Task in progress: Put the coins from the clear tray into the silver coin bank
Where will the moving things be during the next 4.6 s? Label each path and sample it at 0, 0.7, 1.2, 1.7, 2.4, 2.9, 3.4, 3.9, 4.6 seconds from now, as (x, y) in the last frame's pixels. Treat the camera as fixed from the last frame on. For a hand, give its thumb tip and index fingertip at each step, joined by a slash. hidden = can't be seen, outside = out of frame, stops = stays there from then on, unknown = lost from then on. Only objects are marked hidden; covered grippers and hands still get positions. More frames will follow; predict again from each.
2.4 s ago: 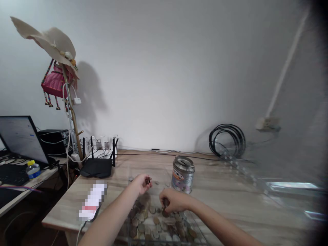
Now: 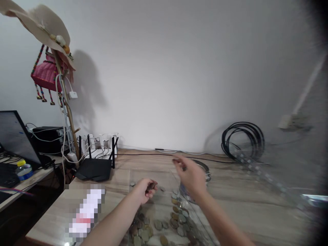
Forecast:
right hand: (176, 162)/(175, 158) (199, 164)/(198, 164) (159, 176)/(155, 175) (199, 164)/(197, 163) (152, 180)/(148, 181) (192, 161)/(191, 161) (185, 160)/(182, 158) (160, 178)/(159, 181) (194, 160)/(194, 162)

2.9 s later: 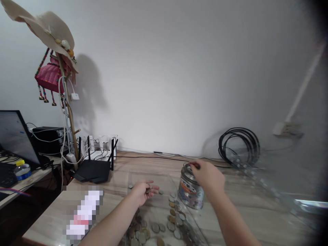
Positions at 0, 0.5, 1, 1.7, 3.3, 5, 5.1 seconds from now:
left hand: (151, 188)/(153, 182) (153, 184)/(151, 177) (154, 179)/(158, 180) (153, 183)/(159, 187) (164, 244)/(162, 220) unknown
right hand: (190, 164)/(189, 164) (182, 163)/(180, 161) (158, 181)/(158, 184) (191, 164)/(192, 165) (164, 221)/(158, 206) outside outside

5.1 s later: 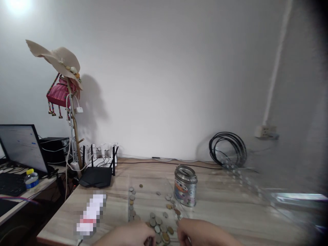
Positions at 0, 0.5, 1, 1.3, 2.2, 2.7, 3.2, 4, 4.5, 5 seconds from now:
handful of coins: hidden (149, 240) (149, 236) (151, 206) (150, 188) (150, 190) (153, 193) (150, 190) (152, 193) (148, 189)
left hand: outside outside outside/(155, 239) (155, 207)/(154, 203) (154, 180)/(152, 184) (153, 185)/(155, 188) (158, 190)/(159, 192) (155, 183)/(155, 185) (156, 188)/(159, 190) (152, 182)/(152, 187)
right hand: outside outside (188, 244)/(183, 242) (160, 202)/(158, 199) (150, 182)/(149, 188) (165, 170)/(164, 170) (187, 169)/(187, 171) (153, 183)/(150, 182) (177, 165)/(176, 165) (186, 168)/(185, 170)

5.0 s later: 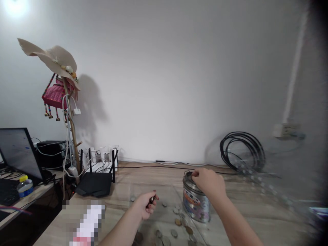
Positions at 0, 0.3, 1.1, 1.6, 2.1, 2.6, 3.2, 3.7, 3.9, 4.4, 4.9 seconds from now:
handful of coins: (151, 201) (156, 204) (156, 209) (158, 204) (157, 206) (156, 208) (154, 203) (153, 204) (153, 206) (157, 206) (157, 205)
silver coin: hidden hidden hidden hidden hidden (163, 202) (158, 194) (168, 180) (195, 175) hidden hidden
left hand: (155, 192)/(156, 199) (161, 196)/(161, 202) (166, 205)/(163, 205) (164, 194)/(163, 201) (164, 200)/(162, 204) (166, 201)/(162, 204) (161, 195)/(159, 197) (158, 198)/(162, 197) (157, 204)/(161, 199) (163, 199)/(162, 206) (164, 196)/(162, 204)
right hand: (196, 176)/(194, 178) (178, 176)/(175, 175) (196, 177)/(194, 179) (162, 190)/(162, 196) (195, 173)/(193, 173) (195, 174)/(193, 174) (163, 192)/(161, 192) (173, 180)/(172, 181) (195, 173)/(195, 174) (198, 174)/(199, 175) (185, 173)/(183, 172)

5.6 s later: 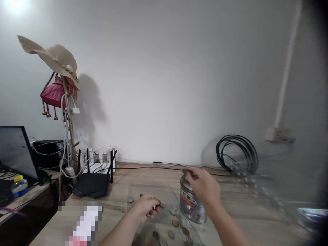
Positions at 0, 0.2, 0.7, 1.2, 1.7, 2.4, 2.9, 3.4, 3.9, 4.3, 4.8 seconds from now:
handful of coins: (154, 208) (154, 208) (155, 207) (150, 203) (152, 204) (154, 205) (151, 201) (152, 203) stops
silver coin: (184, 172) (192, 176) hidden hidden hidden hidden hidden hidden hidden hidden hidden
brass coin: hidden (159, 203) (159, 203) (157, 188) (192, 175) hidden hidden hidden hidden hidden hidden
silver coin: hidden hidden hidden hidden hidden (158, 199) (157, 195) (160, 184) (192, 175) hidden hidden
left hand: (162, 202)/(161, 206) (161, 202)/(162, 207) (162, 202)/(162, 205) (155, 197)/(157, 196) (157, 198)/(157, 198) (158, 199)/(157, 199) (157, 192)/(156, 195) (156, 195)/(159, 197) (155, 199)/(155, 195) (158, 196)/(157, 197) (153, 198)/(156, 196)
right hand: (188, 173)/(185, 171) (195, 177)/(193, 176) (181, 175)/(178, 172) (162, 188)/(158, 188) (194, 177)/(191, 176) (190, 175)/(187, 174) (161, 195)/(157, 198) (165, 183)/(162, 184) (194, 177)/(192, 178) (186, 175)/(183, 173) (167, 185)/(164, 185)

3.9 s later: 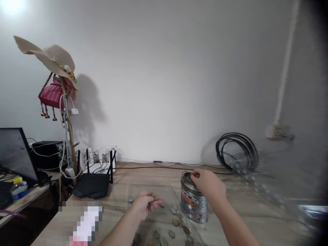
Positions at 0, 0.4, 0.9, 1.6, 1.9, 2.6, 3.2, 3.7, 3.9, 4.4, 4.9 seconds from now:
left hand: (155, 198)/(155, 195) (158, 196)/(157, 197) (153, 198)/(156, 195) (152, 197)/(154, 195) (146, 188)/(152, 193) (154, 199)/(158, 196) (154, 197)/(158, 196) (143, 181)/(155, 189) (145, 181)/(159, 189) (158, 196)/(162, 199) (164, 234)/(160, 221)
right hand: (194, 176)/(192, 177) (185, 174)/(183, 172) (167, 184)/(164, 185) (183, 173)/(181, 170) (152, 207)/(150, 210) (168, 179)/(166, 180) (190, 175)/(192, 178) (154, 201)/(149, 203) (155, 197)/(153, 200) (195, 177)/(193, 178) (162, 214)/(158, 202)

